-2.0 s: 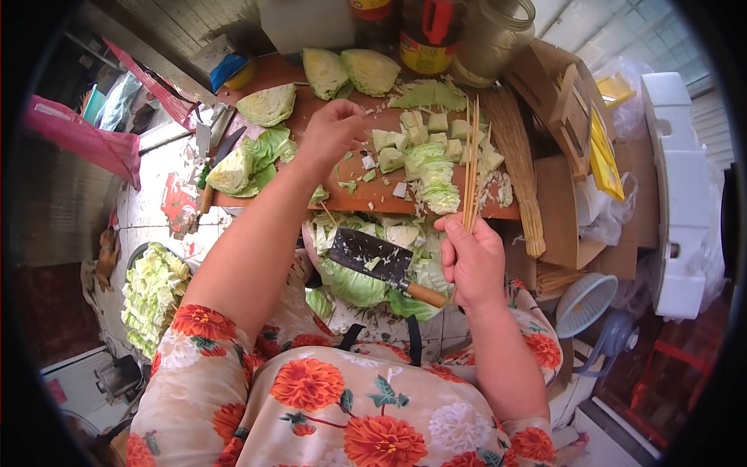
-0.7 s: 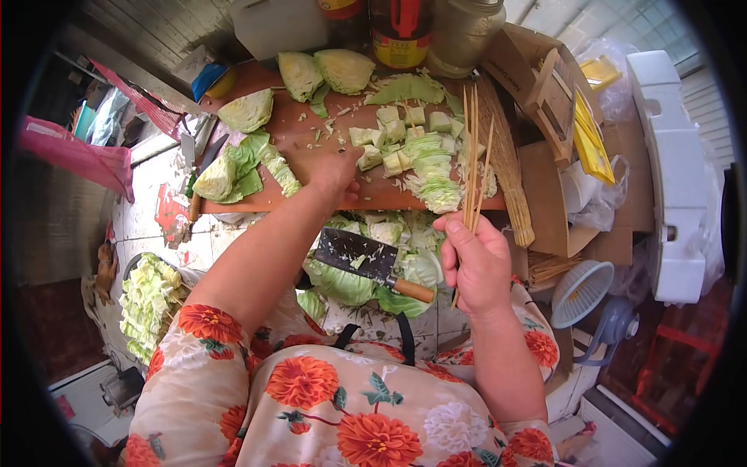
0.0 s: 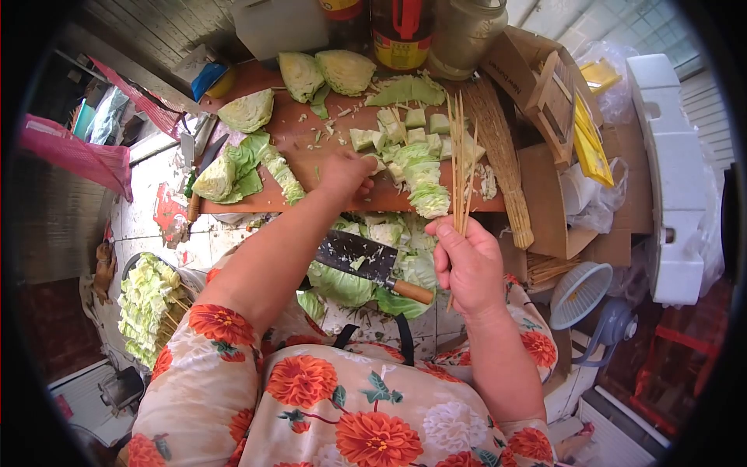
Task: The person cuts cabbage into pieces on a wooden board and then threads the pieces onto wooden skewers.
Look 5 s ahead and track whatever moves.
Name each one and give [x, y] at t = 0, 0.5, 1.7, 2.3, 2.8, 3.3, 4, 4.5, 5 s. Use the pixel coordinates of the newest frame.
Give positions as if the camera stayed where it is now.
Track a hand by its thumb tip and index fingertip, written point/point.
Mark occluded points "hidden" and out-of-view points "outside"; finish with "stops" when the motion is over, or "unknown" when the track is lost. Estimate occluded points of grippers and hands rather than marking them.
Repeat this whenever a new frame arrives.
bunch of wooden skewers: [461, 177] [425, 188] [465, 179] [487, 182] [457, 188] [453, 188] [448, 188] [435, 185] [362, 170]
wooden skewer with cabbage: [423, 177] [366, 190] [401, 171] [449, 165] [406, 181] [399, 180] [391, 178] [366, 180] [291, 174]
cabbage chunk: [373, 165] [346, 118] [405, 136] [431, 135] [393, 148] [396, 148] [399, 147] [385, 151] hidden
cabbage chunk: [396, 170] [396, 170] [396, 170] [407, 173] [373, 115] [354, 112] [391, 127] [378, 134] [301, 143]
left hand: [375, 161]/[364, 164] [339, 123]/[336, 122] [371, 128]/[376, 118] [406, 183]/[395, 168] [369, 118]/[368, 110] [355, 116]/[353, 104] [388, 127]/[387, 120] [382, 141]/[374, 128] [272, 99]/[273, 99]
right hand: [443, 226]/[433, 231] [414, 238]/[406, 248] [446, 227]/[435, 233] [468, 225]/[456, 232] [442, 242]/[432, 247] unknown

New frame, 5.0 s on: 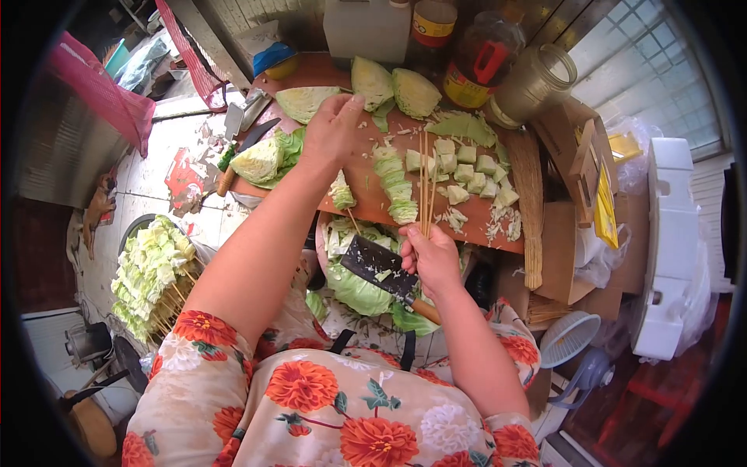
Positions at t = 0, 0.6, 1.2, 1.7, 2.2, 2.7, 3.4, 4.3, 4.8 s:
bunch of wooden skewers: [426, 193] [380, 179] [483, 209] [474, 221] [470, 219] [492, 223] [523, 213] [536, 236] [518, 226]
wooden skewer with cabbage: [394, 184] [350, 161] [367, 156] stops
wooden skewer with cabbage: hidden hidden [465, 206] [451, 215] [445, 211] [470, 228] [495, 208] [506, 221] [481, 209]
cabbage chunk: [385, 154] [347, 137] stops
cabbage chunk: [416, 161] [416, 161] [416, 161] [429, 166] [427, 152] [463, 197] [487, 223] [496, 245] [477, 241]
cabbage chunk: hidden hidden hidden hidden hidden hidden hidden [476, 168] [457, 140]
left hand: [363, 103]/[357, 102] [324, 102]/[321, 103] [413, 158]/[410, 147] [432, 169]/[430, 169] [434, 166]/[428, 148] [465, 210]/[464, 190] [480, 200]/[480, 196] [479, 175]/[474, 164] [457, 146]/[457, 130]
right hand: [413, 227]/[403, 232] [379, 206]/[374, 206] [470, 247]/[456, 245] [459, 256]/[446, 250] [455, 255]/[442, 250] [470, 252]/[458, 248] [498, 246]/[487, 244] [514, 267]/[502, 267] [495, 264]/[483, 265]

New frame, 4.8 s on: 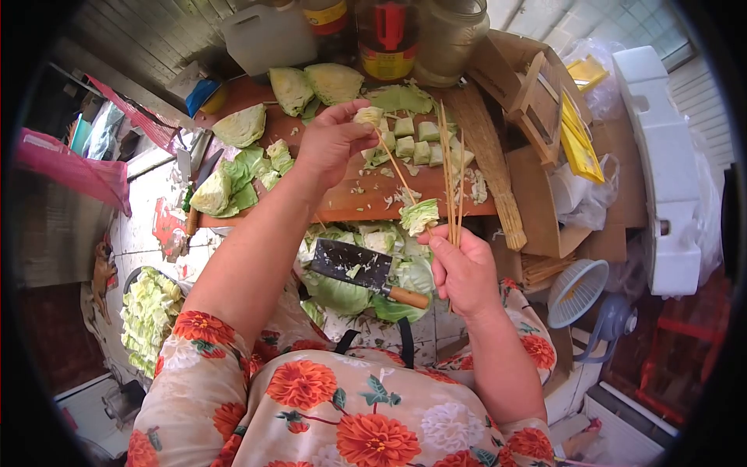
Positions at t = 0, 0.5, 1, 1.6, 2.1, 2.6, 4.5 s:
bunch of wooden skewers: [453, 189] [474, 179] [487, 183] [481, 182] [438, 194] [445, 189] [491, 190]
wooden skewer with cabbage: [403, 182] [436, 187] [446, 174] [438, 173] [392, 186] [398, 182] [446, 176]
cabbage chunk: [419, 216] [441, 201] [451, 198] [447, 201] [408, 217] [412, 214] [454, 205]
cabbage chunk: [369, 117] [433, 178] [445, 176] [438, 178] [396, 196] [400, 193] [446, 182]
cabbage chunk: hidden hidden [384, 142] [384, 142] [366, 122] [373, 117] [445, 167]
left hand: [368, 124]/[367, 107] [426, 185]/[434, 170] [364, 123]/[365, 113] [370, 163]/[362, 163] [357, 123]/[357, 119] [367, 121]/[361, 110] [397, 151]/[386, 158]
right hand: [434, 238]/[423, 242] [448, 223]/[438, 224] [460, 221]/[448, 222] [459, 226]/[446, 226] [421, 240]/[410, 242] [426, 237]/[416, 242] [468, 230]/[455, 229]

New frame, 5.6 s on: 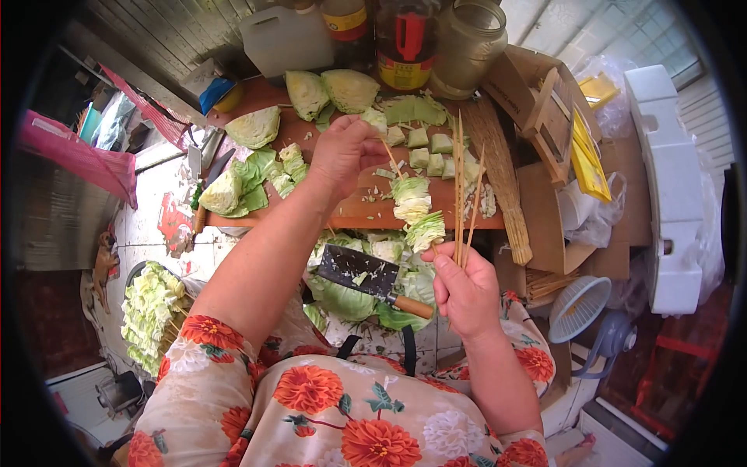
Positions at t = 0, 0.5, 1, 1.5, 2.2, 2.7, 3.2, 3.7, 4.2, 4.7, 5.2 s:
bunch of wooden skewers: [463, 208] [466, 212] [470, 212] [469, 215] [501, 209] [507, 207] [483, 209] [465, 210] [465, 211] [447, 212] [418, 214]
wooden skewer with cabbage: [410, 195] [417, 197] [419, 197] [421, 199] [456, 191] [461, 191] [437, 194] [418, 197] [424, 194] [414, 192] [400, 201]
cabbage chunk: [425, 231] [428, 235] [430, 236] [430, 237] [463, 222] [470, 224] [447, 225] [430, 230] [431, 233] [424, 227] [415, 234]
cabbage chunk: [412, 209] [418, 211] [419, 211] [420, 212] [457, 199] [463, 200] [437, 202] [420, 206] [424, 207] [415, 204] [405, 214]
cabbage chunk: [410, 189] [417, 191] [419, 190] [421, 191] [453, 182] [458, 186] [435, 187] [417, 189] [424, 188] [414, 185] [398, 197]
cabbage chunk: [373, 121] [389, 125] [396, 129] [404, 137] [450, 164] [457, 164] [430, 167] [409, 170] [422, 166] [404, 166] [389, 182]
cabbage chunk: [394, 135] [394, 135] [394, 135] [394, 135] [394, 135] [397, 137] [414, 126] [396, 123] [418, 145] [398, 146] [383, 168]
left hand: [372, 126]/[370, 122] [386, 134]/[386, 123] [394, 142]/[389, 125] [403, 143]/[406, 128] [387, 124]/[381, 123] [396, 141]/[386, 142] [404, 130]/[402, 121] [391, 133]/[388, 116] [402, 146]/[410, 134] [393, 136]/[395, 129] [381, 148]/[374, 151]
right hand: [439, 257]/[428, 261] [441, 259]/[431, 260] [442, 261]/[432, 262] [444, 260]/[432, 263] [473, 247]/[461, 247] [482, 248]/[470, 248] [460, 248]/[447, 252] [442, 253]/[431, 257] [440, 256]/[431, 258] [433, 255]/[429, 252] [426, 260]/[428, 252]

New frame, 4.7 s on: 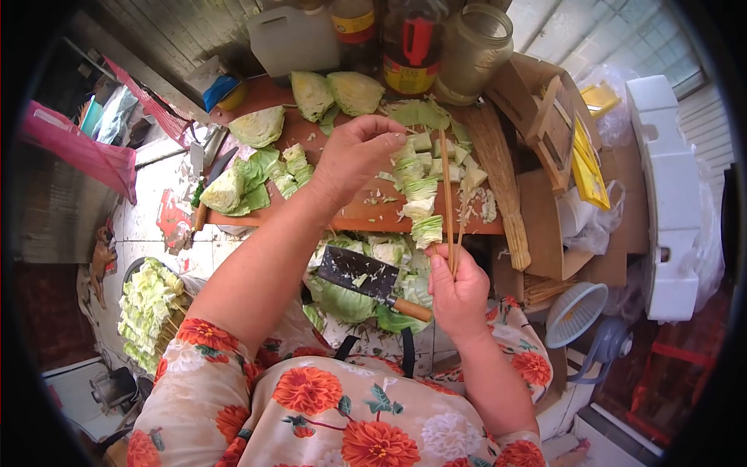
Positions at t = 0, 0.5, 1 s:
bunch of wooden skewers: [451, 216] [421, 218] [456, 212]
wooden skewer with cabbage: [418, 196] [404, 205] [422, 199]
cabbage chunk: [418, 189] [401, 200] [422, 193]
cabbage chunk: [410, 170] [394, 185] [412, 178]
cabbage chunk: [405, 151] [389, 172] [406, 158]
left hand: [399, 140]/[401, 133] [386, 151]/[379, 154] [367, 144]/[366, 149]

